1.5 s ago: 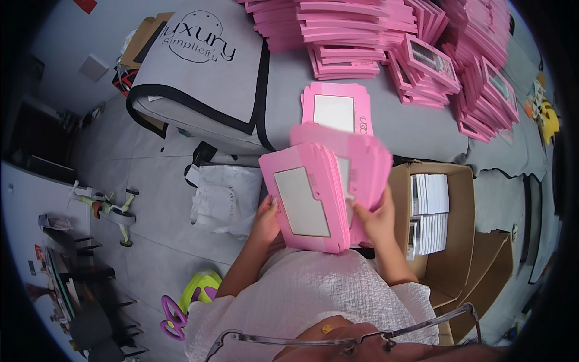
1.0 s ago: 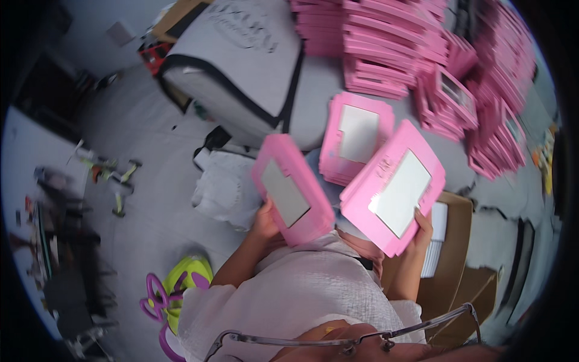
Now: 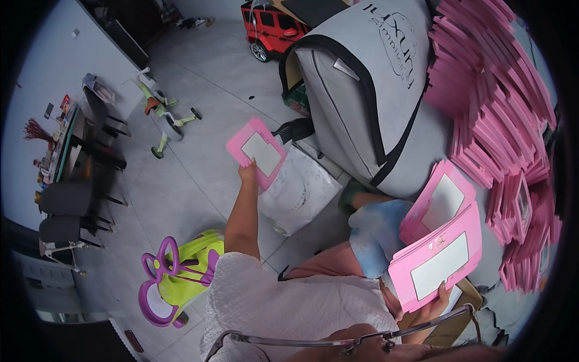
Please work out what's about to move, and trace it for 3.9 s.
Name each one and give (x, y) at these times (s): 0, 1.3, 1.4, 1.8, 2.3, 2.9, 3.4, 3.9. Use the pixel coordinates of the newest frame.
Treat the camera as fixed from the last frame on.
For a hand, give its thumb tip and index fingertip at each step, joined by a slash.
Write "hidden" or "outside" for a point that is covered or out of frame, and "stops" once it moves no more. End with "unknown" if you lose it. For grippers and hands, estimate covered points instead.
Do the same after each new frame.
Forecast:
stack of flat pink window boxes: (436, 260) (432, 275) (433, 281) (433, 264) (402, 254) (421, 259) stops
strip of holographic stickers: hidden (258, 165) (249, 159) (230, 162) (373, 248) (402, 263) (392, 256) (395, 270)
left hand: (253, 157)/(251, 156) (242, 159)/(242, 160) (227, 153)/(227, 154) (195, 151)/(192, 144) (380, 208)/(384, 206) (429, 239)/(434, 211) (400, 249)/(408, 238) (407, 261)/(409, 258)
right hand: (441, 284)/(449, 270) (438, 295)/(449, 279) (437, 301)/(449, 286) (445, 282)/(454, 263) (415, 267)/(430, 253) (419, 260)/(435, 247) (401, 259)/(404, 253) (401, 269)/(417, 255)

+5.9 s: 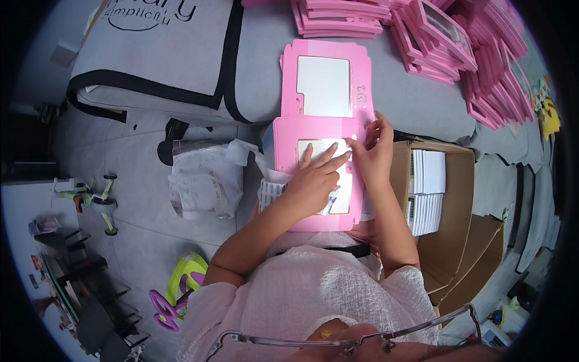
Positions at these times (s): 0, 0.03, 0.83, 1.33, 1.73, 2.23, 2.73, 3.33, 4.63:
strip of holographic stickers: (275, 194) (275, 193) (284, 223) (293, 230) (285, 231) (292, 192) (319, 188) (324, 186) (303, 226)
flat pink window box: (320, 174) (320, 174) (322, 175) (346, 173) (330, 47) (329, 59) stops
left hand: (333, 187)/(331, 185) (332, 186)/(330, 185) (290, 208)/(282, 210) (302, 217)/(297, 220) (294, 217)/(289, 220) (289, 173)/(286, 174) (317, 170)/(313, 168) (326, 168)/(319, 169) (315, 214)/(307, 215)
right hand: (350, 137)/(376, 115) (350, 135)/(377, 113) (351, 199)/(385, 171) (379, 187)/(412, 164) (375, 65)/(401, 46) (357, 124)/(380, 93) (331, 181)/(353, 142) (367, 138)/(384, 125) (364, 201)/(394, 177)

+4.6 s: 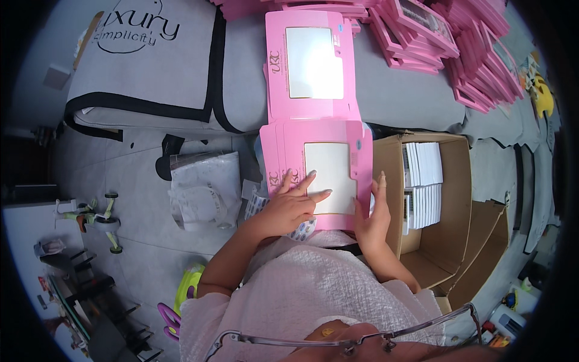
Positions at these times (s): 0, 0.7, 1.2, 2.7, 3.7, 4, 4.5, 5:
strip of holographic stickers: (300, 228) (293, 185) (308, 189) (314, 185) (291, 216) (289, 193) (307, 193) (316, 196)
flat pink window box: (327, 176) (319, 72) (319, 72) (319, 72) (319, 72) hidden hidden hidden
flat pink window box: hidden (320, 174) (320, 174) (320, 174) (324, 169) (322, 42) (321, 63) (321, 63)
left hand: (311, 215)/(303, 216) (289, 163)/(287, 165) (316, 179)/(309, 171) (323, 171)/(312, 164) (305, 204)/(306, 196) (293, 168)/(292, 170) (315, 171)/(304, 177) (324, 175)/(311, 183)
right hand: (358, 198)/(386, 172) (317, 147)/(332, 101) (325, 184)/(341, 145) (353, 137)/(376, 121) (363, 172)/(396, 142) (361, 69)/(404, 40) (319, 190)/(331, 148) (328, 183)/(350, 145)

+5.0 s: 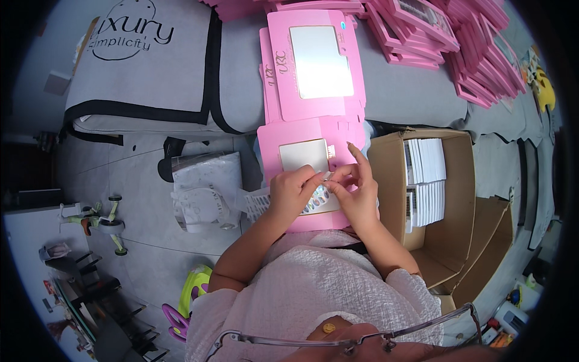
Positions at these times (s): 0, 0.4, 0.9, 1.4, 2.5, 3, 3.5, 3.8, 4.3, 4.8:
strip of holographic stickers: (315, 196) (317, 193) (318, 190) (319, 189) (289, 230) (285, 214) (291, 185) (303, 188) (310, 190) (313, 191)
flat pink window box: (304, 172) (304, 172) (304, 172) (304, 172) (304, 172) (340, 140) (305, 66) stops
left hand: (323, 174)/(310, 184) (324, 168)/(310, 179) (323, 163)/(311, 173) (324, 165)/(311, 175) (303, 219)/(290, 218) (293, 193)/(289, 198) (287, 159)/(279, 171) (305, 164)/(291, 176) (315, 179)/(312, 177) (319, 179)/(316, 176)
right hand: (327, 183)/(349, 143) (336, 178)/(356, 145) (339, 133)/(358, 115) (334, 133)/(363, 108) (360, 155)/(386, 132) (380, 153)/(417, 127) (302, 182)/(308, 139) (316, 184)/(330, 147) (321, 186)/(337, 148) (332, 182)/(349, 145)

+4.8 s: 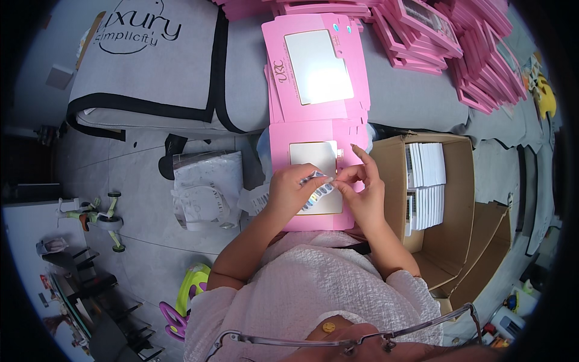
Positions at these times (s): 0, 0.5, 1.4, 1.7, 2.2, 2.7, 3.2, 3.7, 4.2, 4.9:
strip of holographic stickers: (316, 191) (317, 187) (316, 188) (300, 210) (263, 206) (262, 208) (290, 199) (283, 195) (307, 199) (318, 194)
flat pink window box: (314, 173) (314, 173) (314, 173) (314, 173) (338, 178) (329, 179) (304, 55) (296, 60) stops
flat pink window box: hidden hidden hidden hidden hidden hidden (340, 176) (305, 176) (298, 172) (298, 172)
left hand: (322, 180)/(319, 177) (326, 172)/(311, 175) (327, 175)/(314, 176) (310, 203)/(304, 199) (323, 228)/(315, 220) (315, 223)/(308, 219) (289, 179)/(293, 181) (281, 170)/(281, 172) (309, 183)/(308, 179) (313, 181)/(308, 180)
right hand: (335, 183)/(352, 146) (355, 149)/(371, 134) (341, 135)/(372, 115) (368, 133)/(386, 119) (360, 194)/(388, 168) (359, 187)/(384, 159) (364, 69)/(397, 51) (345, 182)/(371, 150) (320, 186)/(335, 144) (335, 171)/(351, 136)

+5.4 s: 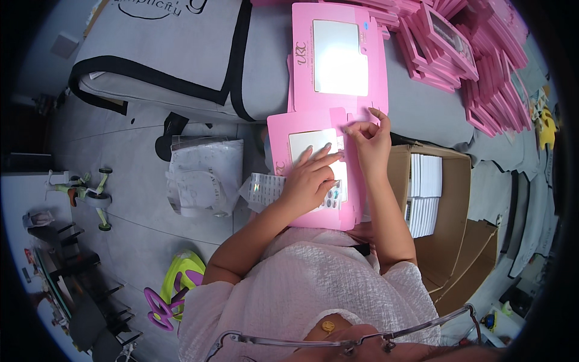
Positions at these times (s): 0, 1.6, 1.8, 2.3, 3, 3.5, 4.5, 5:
strip of holographic stickers: (299, 191) (307, 196) (309, 191) (313, 179) (325, 191) (329, 190) stops
flat pink window box: (313, 167) (345, 174) (363, 131) (322, 61) stops
left hand: (335, 183)/(327, 182) (346, 198)/(339, 197) (312, 174)/(308, 173) (311, 162)/(306, 162) (333, 175)/(329, 172) (336, 178)/(332, 174) stops
right hand: (349, 128)/(368, 112) (373, 186)/(402, 168) (403, 138)/(431, 125) (316, 182)/(334, 136) (337, 184)/(360, 144) (346, 183)/(368, 148) (345, 185)/(367, 152) (347, 184)/(370, 152)

